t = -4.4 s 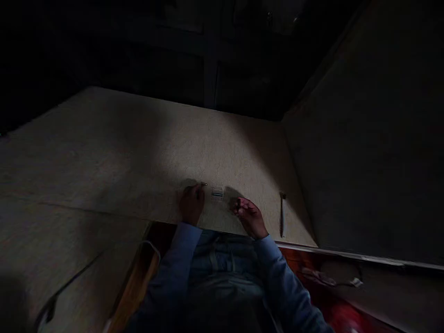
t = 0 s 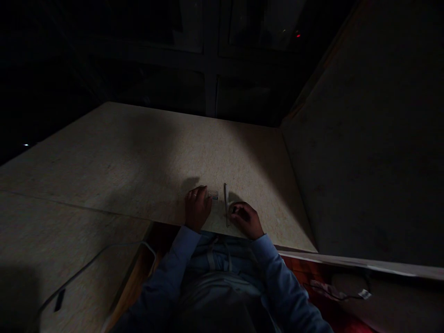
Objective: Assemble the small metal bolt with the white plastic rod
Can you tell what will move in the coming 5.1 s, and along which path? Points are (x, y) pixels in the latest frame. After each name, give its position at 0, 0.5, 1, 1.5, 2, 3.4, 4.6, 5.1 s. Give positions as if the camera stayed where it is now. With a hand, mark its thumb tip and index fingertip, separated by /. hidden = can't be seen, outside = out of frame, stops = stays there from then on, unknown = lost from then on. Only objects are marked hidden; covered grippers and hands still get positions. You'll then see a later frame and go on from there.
white toothbrush with dark bristles: (226, 203) (225, 201) (223, 202) (221, 200) (224, 202) (232, 210) (235, 218) (235, 214)
dark razor cartridge: hidden (242, 205) (239, 208) (235, 211) (235, 212) (240, 207) (243, 209) (243, 211)
left hand: (210, 196)/(208, 187) (233, 212)/(227, 210) (221, 211)/(221, 212) (220, 211)/(217, 214) (219, 218)/(219, 218) (228, 213)/(230, 222) (232, 220)/(231, 231) (233, 215)/(235, 227)
right hand: (231, 215)/(232, 207) (241, 208)/(241, 204) (237, 212)/(238, 207) (234, 216)/(234, 210) (234, 216)/(235, 211) (239, 214)/(239, 203) (243, 212)/(239, 205) (246, 213)/(241, 205)

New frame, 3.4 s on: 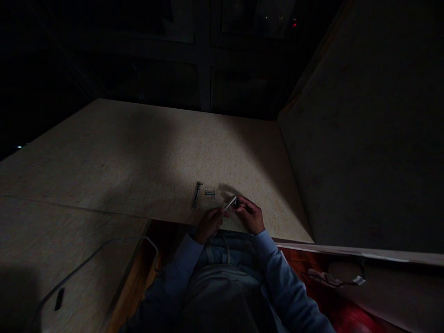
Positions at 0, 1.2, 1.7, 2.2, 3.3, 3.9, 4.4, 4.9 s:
white toothbrush with dark bristles: (228, 205) (232, 213) (232, 208) (231, 209) (228, 204) (224, 201) (220, 199) (221, 198)
dark razor cartridge: (237, 202) (240, 204) (240, 206) (239, 205) (237, 205) (234, 206) (232, 209) (230, 212)
left hand: (224, 208)/(227, 217) (228, 215)/(229, 226) (229, 210)/(232, 221) (229, 211)/(232, 220) (227, 208)/(231, 217) (233, 206)/(231, 216) (226, 203)/(229, 210) (227, 202)/(228, 213)
right hand: (237, 209)/(236, 198) (239, 207)/(236, 199) (243, 207)/(238, 200) (243, 208)/(236, 200) (239, 207)/(237, 202) (232, 211)/(234, 204) (235, 210)/(234, 210) (231, 220)/(229, 208)

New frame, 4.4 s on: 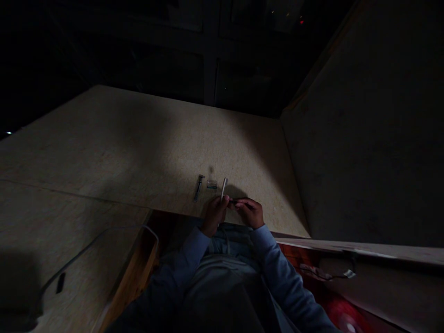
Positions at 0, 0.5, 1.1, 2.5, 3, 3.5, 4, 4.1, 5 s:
white toothbrush with dark bristles: (223, 192) (224, 191) (226, 194) (235, 203) (240, 211) (239, 205) stops
dark razor cartridge: (233, 203) (231, 205) (241, 201) (242, 200) (247, 201) stops
left hand: (228, 195)/(231, 204) (229, 195)/(230, 207) (225, 195)/(232, 206) (233, 203)/(234, 218) (238, 210)/(236, 227) (236, 205)/(237, 221) stops
right hand: (236, 204)/(236, 204) (232, 213)/(230, 202) (238, 209)/(239, 196) (239, 208)/(241, 196) (246, 207)/(245, 195) (248, 209)/(245, 196) stops

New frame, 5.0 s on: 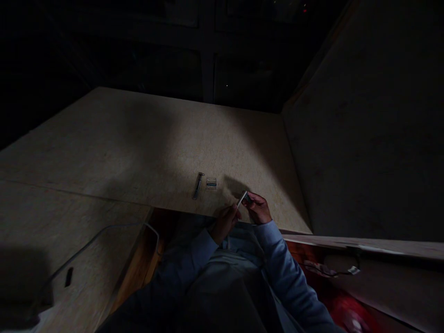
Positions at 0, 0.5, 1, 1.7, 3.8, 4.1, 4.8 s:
white toothbrush with dark bristles: (239, 203) (232, 197) (229, 197) (225, 197) (223, 198) (223, 204) (221, 221)
dark razor cartridge: (248, 198) (243, 198) (239, 198) (235, 200) (233, 203) (236, 202) (241, 199)
left hand: (237, 203)/(239, 218) (238, 203)/(235, 209) (239, 203)/(235, 205) (236, 201)/(234, 206) (229, 202)/(230, 209) (221, 207)/(231, 216) (221, 224)/(227, 223)
right hand: (250, 206)/(245, 193) (241, 206)/(242, 192) (236, 206)/(238, 193) (234, 209)/(233, 195) (234, 211)/(232, 199) (234, 209)/(235, 198) (239, 205)/(240, 195)

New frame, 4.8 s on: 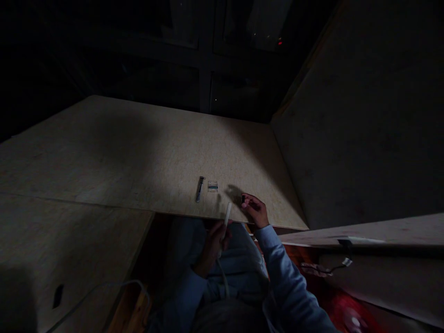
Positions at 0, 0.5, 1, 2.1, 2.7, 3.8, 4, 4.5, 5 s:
white toothbrush with dark bristles: (226, 220) (241, 204) (258, 189) (269, 198) stops
dark razor cartridge: (243, 199) (264, 215) (273, 217) (288, 210) (296, 208) stops
left hand: (228, 223)/(232, 223) (242, 209)/(242, 206) (259, 194)/(258, 194) (269, 197)/(272, 195) (267, 199)/(272, 200) (255, 214)/(261, 215) stops
right hand: (242, 204)/(242, 195) (261, 221)/(261, 211) (269, 222)/(268, 210) (287, 215)/(283, 205) (295, 211)/(291, 204) (294, 210)/(292, 207) stops

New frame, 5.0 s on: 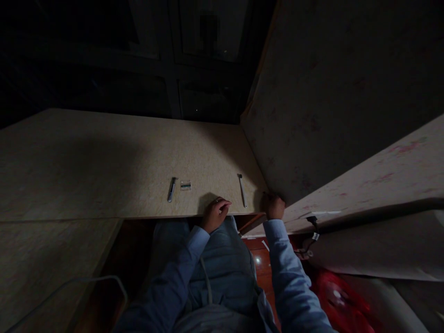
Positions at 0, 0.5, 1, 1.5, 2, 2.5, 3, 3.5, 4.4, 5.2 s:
metal razor handle: (171, 190) (171, 190) (170, 185) (166, 199) (167, 197) (170, 197) (168, 198) (181, 193) (191, 199) (193, 202)
razor cartridge with silver blades: (185, 186) (185, 186) (185, 186) (185, 186) (185, 185) (189, 185) (192, 182) (203, 189) (203, 209) (209, 207)
left hand: (228, 206)/(233, 206) (194, 196)/(198, 194) (174, 188)/(175, 187) (167, 198)/(167, 196) (170, 197)/(169, 197) (174, 198)/(172, 197) (174, 198)/(172, 197) (191, 193)/(193, 193) (199, 201)/(202, 202) (188, 199)/(202, 203)
right hand: (266, 195)/(266, 195) (265, 199)/(266, 195) (265, 197)/(268, 196) (235, 191)/(236, 188) (184, 187)/(185, 188) (187, 187)/(190, 187) (191, 180)/(192, 183) (203, 191)/(205, 194) (203, 217)/(202, 200) (207, 217)/(207, 198)

